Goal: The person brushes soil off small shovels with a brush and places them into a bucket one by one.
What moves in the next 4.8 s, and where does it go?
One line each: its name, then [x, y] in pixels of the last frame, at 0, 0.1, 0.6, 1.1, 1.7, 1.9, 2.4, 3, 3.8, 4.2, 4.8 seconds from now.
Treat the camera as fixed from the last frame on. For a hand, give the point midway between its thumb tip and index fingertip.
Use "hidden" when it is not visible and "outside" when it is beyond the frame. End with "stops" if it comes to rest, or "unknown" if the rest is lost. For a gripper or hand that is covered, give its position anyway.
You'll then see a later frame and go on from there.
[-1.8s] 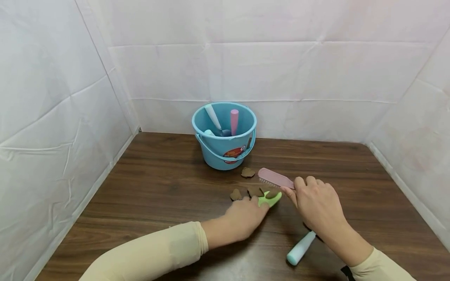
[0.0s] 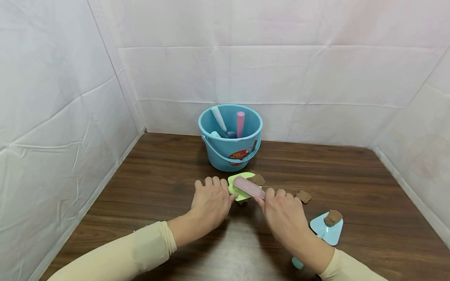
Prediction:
pink brush: [250, 187] [251, 186] [268, 174] [260, 180] [249, 184] [260, 178] [248, 184] [269, 178] [252, 188] [242, 199] [262, 173]
green shovel with wooden handle: [233, 188] [234, 188] [236, 188] [236, 188] [238, 192] [237, 189] [237, 193] [230, 190] [230, 189] [235, 186] [236, 199]
brown soil clump: [257, 180] [258, 179] [312, 158] stops
left hand: [229, 191] [229, 191] [227, 192] [229, 192] [231, 194] [229, 194] [230, 195] [222, 196] [228, 196] [231, 198] [229, 201]
right hand: [266, 200] [268, 198] [281, 189] [275, 193] [267, 197] [275, 192] [266, 197] [283, 190] [272, 201] [264, 209] [278, 188]

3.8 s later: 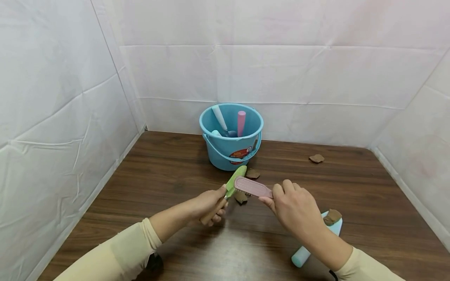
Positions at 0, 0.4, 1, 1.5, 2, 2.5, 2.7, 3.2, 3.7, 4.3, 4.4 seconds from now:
pink brush: [253, 187] [243, 198] [263, 172] [245, 189] [255, 172] [260, 169] [258, 171] [253, 174] [265, 160] [272, 158] [274, 157]
green shovel with wooden handle: [231, 188] [236, 185] [237, 198] [238, 200] [237, 194] [238, 197] [236, 197] [236, 194] [231, 183] [229, 176] [230, 173]
left hand: [229, 195] [232, 197] [230, 199] [233, 196] [232, 193] [231, 198] [230, 198] [230, 193] [225, 185] [224, 186] [223, 182]
right hand: [273, 200] [265, 208] [279, 187] [265, 198] [271, 186] [274, 184] [271, 186] [268, 188] [279, 176] [287, 174] [288, 173]

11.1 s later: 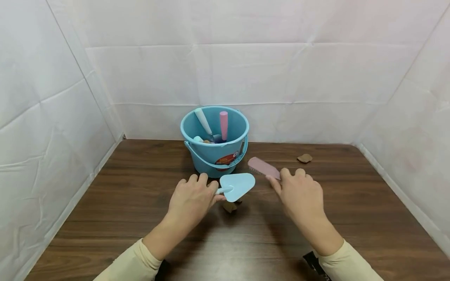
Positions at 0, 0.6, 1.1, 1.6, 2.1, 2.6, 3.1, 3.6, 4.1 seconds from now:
pink brush: [265, 168] [245, 181] [242, 181] [257, 172] [243, 183] [248, 178] [255, 172] [262, 164] [264, 162]
right hand: [277, 181] [262, 193] [262, 191] [271, 184] [261, 195] [266, 191] [272, 185] [279, 180] [281, 180]

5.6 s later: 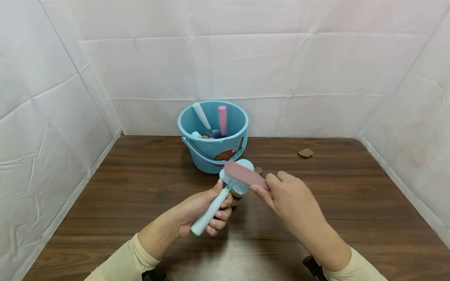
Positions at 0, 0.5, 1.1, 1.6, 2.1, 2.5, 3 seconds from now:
pink brush: [245, 175] [265, 158] [257, 165] [238, 185] [272, 156] stops
light blue shovel: [229, 187] [231, 189] [230, 189] [226, 196] [231, 190] [230, 189] [225, 179]
right hand: [264, 189] [277, 176] [274, 181] [261, 197] [286, 172] stops

